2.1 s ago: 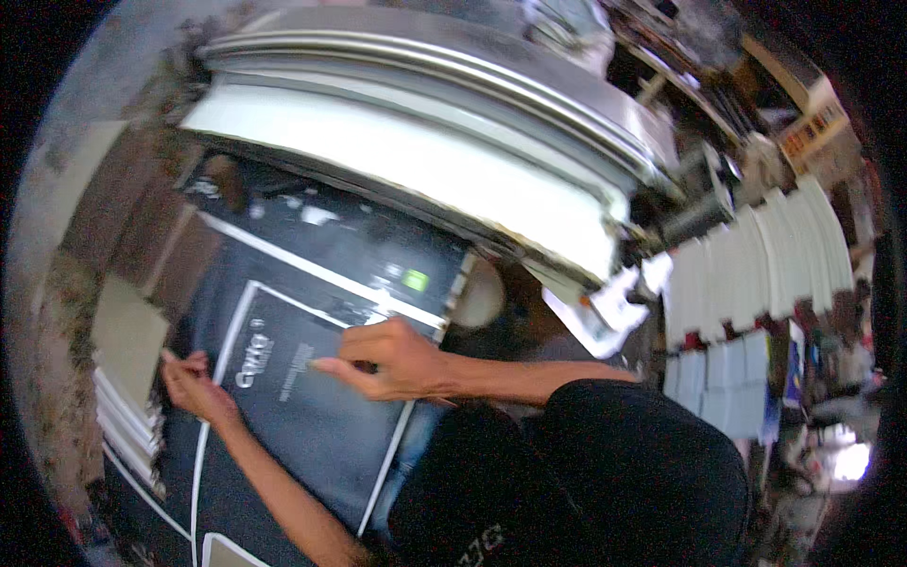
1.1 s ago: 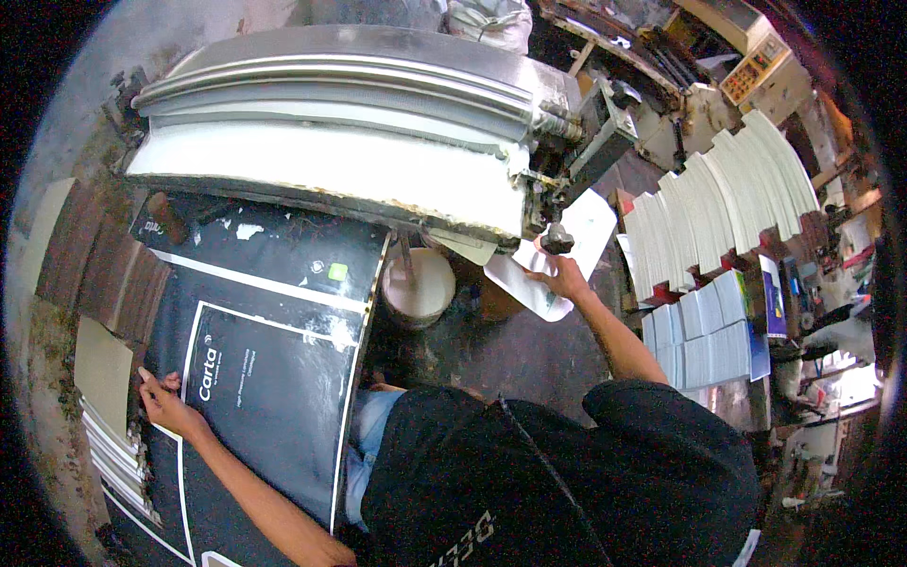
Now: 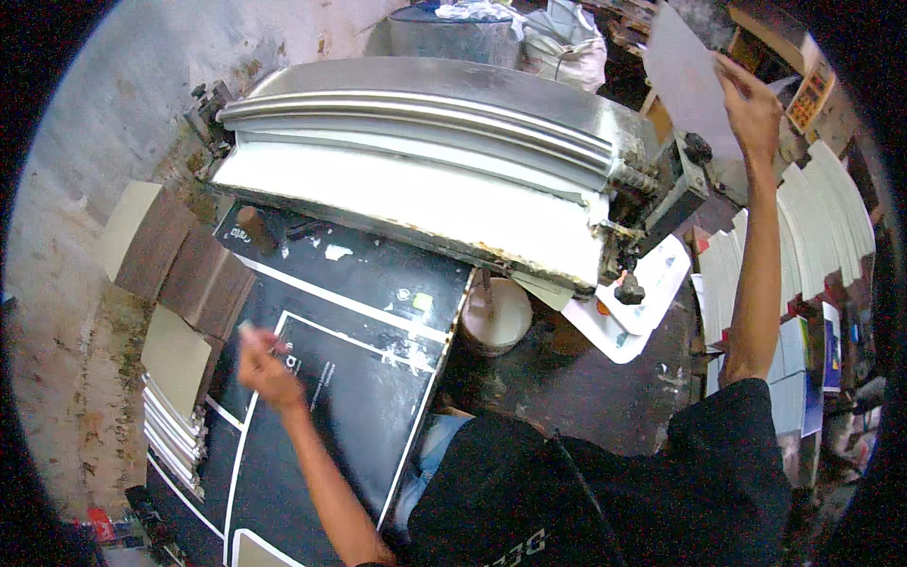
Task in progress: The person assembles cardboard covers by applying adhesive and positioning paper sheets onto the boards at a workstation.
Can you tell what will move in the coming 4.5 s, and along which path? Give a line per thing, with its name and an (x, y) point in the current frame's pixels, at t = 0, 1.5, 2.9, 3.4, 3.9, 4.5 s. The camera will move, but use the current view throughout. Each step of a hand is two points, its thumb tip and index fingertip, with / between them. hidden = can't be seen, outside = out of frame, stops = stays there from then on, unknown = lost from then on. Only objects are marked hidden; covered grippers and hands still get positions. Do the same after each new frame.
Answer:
white printed cover sheet: (692, 85) hidden (451, 80) (397, 131) (241, 287) (335, 444)
left hand: (251, 328)/(274, 330) (362, 179)/(343, 157) (418, 149)/(419, 129) (338, 211)/(320, 185) (147, 449)/(86, 436) (257, 519)/(228, 502)

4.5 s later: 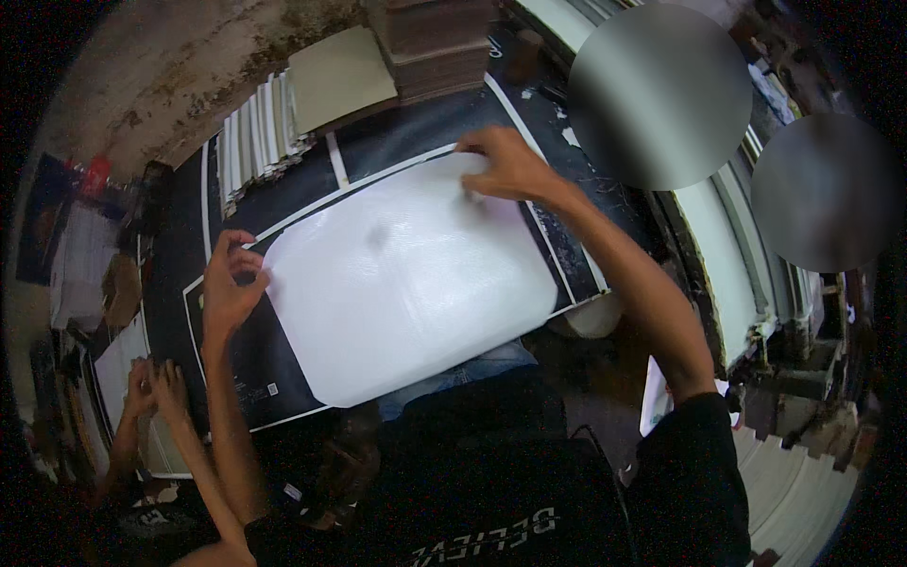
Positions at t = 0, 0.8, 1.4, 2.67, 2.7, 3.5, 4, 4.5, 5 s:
left hand: (266, 278)/(253, 241) (390, 338)/(388, 268) (392, 336)/(390, 263) (340, 337)/(330, 286) (331, 337)/(322, 287) (320, 349)/(304, 294) (319, 353)/(288, 296) (315, 356)/(286, 298) (425, 348)/(438, 264)
right hand: (473, 179)/(466, 155) (698, 260)/(726, 193) (693, 269)/(721, 184) (546, 361)/(523, 324) (535, 367)/(510, 329) (398, 435)/(368, 408) (325, 284)/(290, 247) (327, 295)/(303, 255) (516, 227)/(497, 177)

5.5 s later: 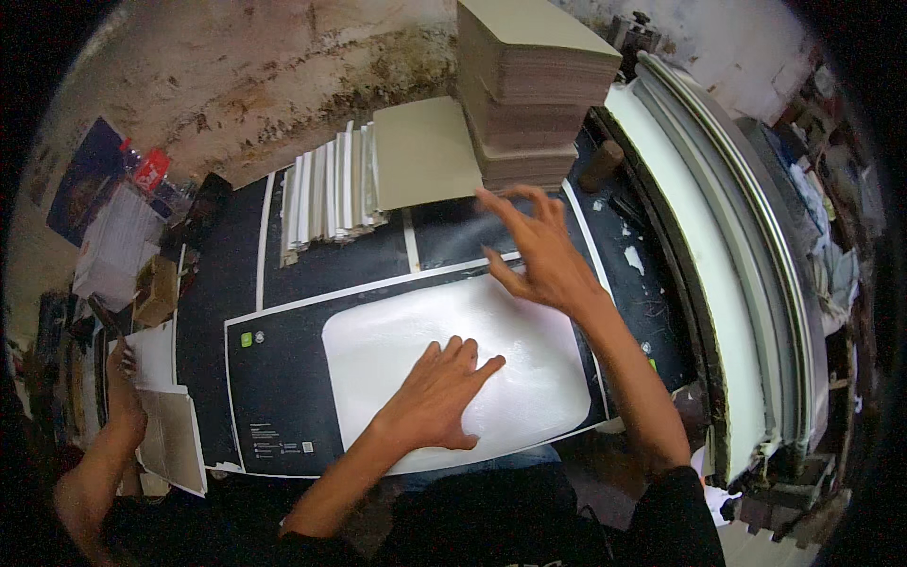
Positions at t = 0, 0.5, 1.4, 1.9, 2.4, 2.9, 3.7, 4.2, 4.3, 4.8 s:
grey-brown cardboard panel: (425, 152) (420, 158) (368, 369) (392, 380) stops
left hand: (468, 437)/(497, 362) (467, 457)/(474, 394) (358, 407)/(317, 383) (401, 438)/(337, 391) (407, 439)/(341, 392) (407, 441)/(341, 395) (409, 446)/(345, 400) (436, 372)/(410, 324) stops
right hand: (492, 259)/(488, 184) (466, 205)/(439, 157) (432, 407)/(443, 382) (445, 407)/(456, 385) (450, 405)/(457, 383) (447, 406)/(455, 386) (453, 410)/(459, 390) (449, 407)/(461, 388) (451, 407)/(462, 388) (456, 403)/(460, 385)

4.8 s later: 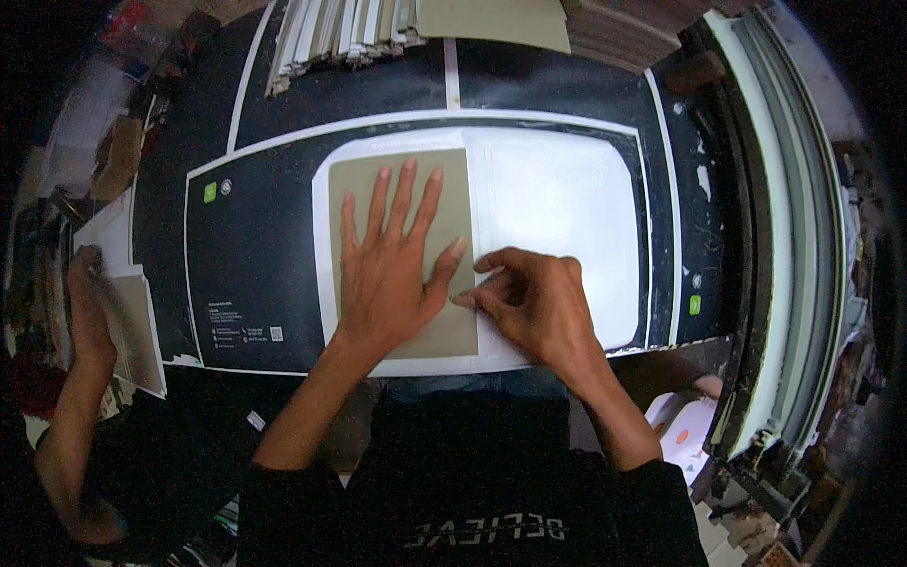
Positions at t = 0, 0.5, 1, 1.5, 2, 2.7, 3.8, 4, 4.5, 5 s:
grey-brown cardboard panel: (492, 18) (492, 18) (492, 18) outside (566, 128) (562, 249) stops
right hand: (480, 294)/(488, 271) (476, 299)/(486, 275) (471, 297)/(485, 275) (510, 70)/(508, 10) (646, 253)/(682, 216) (613, 304)/(628, 284) (610, 304)/(627, 288) (611, 305)/(627, 289) (613, 306)/(632, 288) (559, 324)/(585, 206)

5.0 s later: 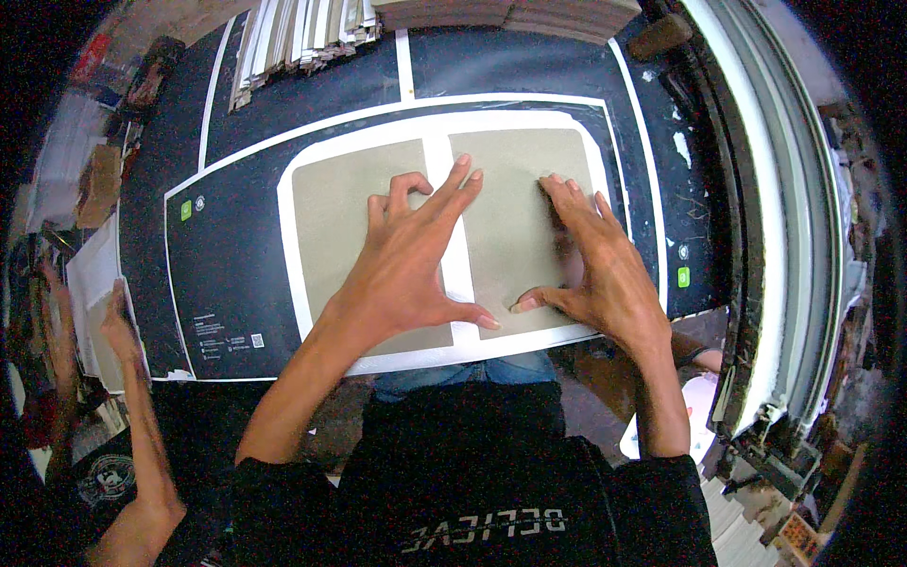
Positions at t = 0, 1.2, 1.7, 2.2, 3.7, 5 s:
narrow white spine strip: hidden (234, 74) (496, 182) (519, 220) (449, 240) (450, 242)
left hand: (483, 328)/(478, 180) (228, 116)/(220, 128) (450, 310)/(451, 301) (416, 211)/(413, 184) (446, 233)/(438, 166) (446, 237)/(441, 161)
right hand: (536, 304)/(548, 178) (525, 305)/(549, 179) (473, 278)/(473, 270) (504, 288)/(505, 291) (470, 303)/(484, 307) (468, 313)/(492, 301)

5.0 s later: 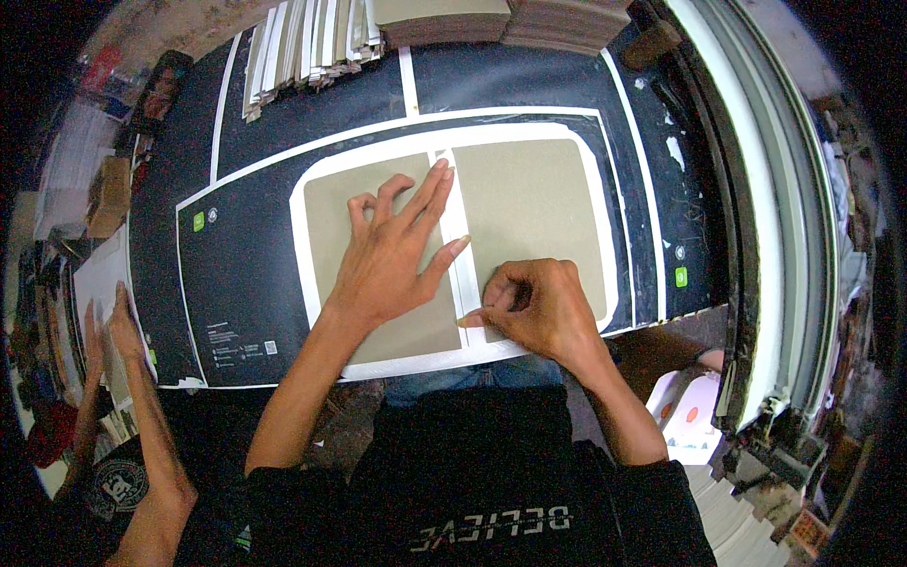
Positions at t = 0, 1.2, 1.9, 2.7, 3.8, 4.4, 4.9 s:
left hand: (454, 244)/(449, 172) (454, 239)/(446, 168) (454, 229)/(446, 161) (471, 334)/(449, 194) (463, 338)/(471, 207) (548, 179)/(540, 134) (566, 168)/(566, 123)
right hand: (476, 317)/(498, 305) (470, 324)/(501, 300) (473, 324)/(496, 287) (527, 263)/(535, 257) (504, 322)/(519, 277) (585, 162)/(578, 135) (590, 159)/(588, 142)

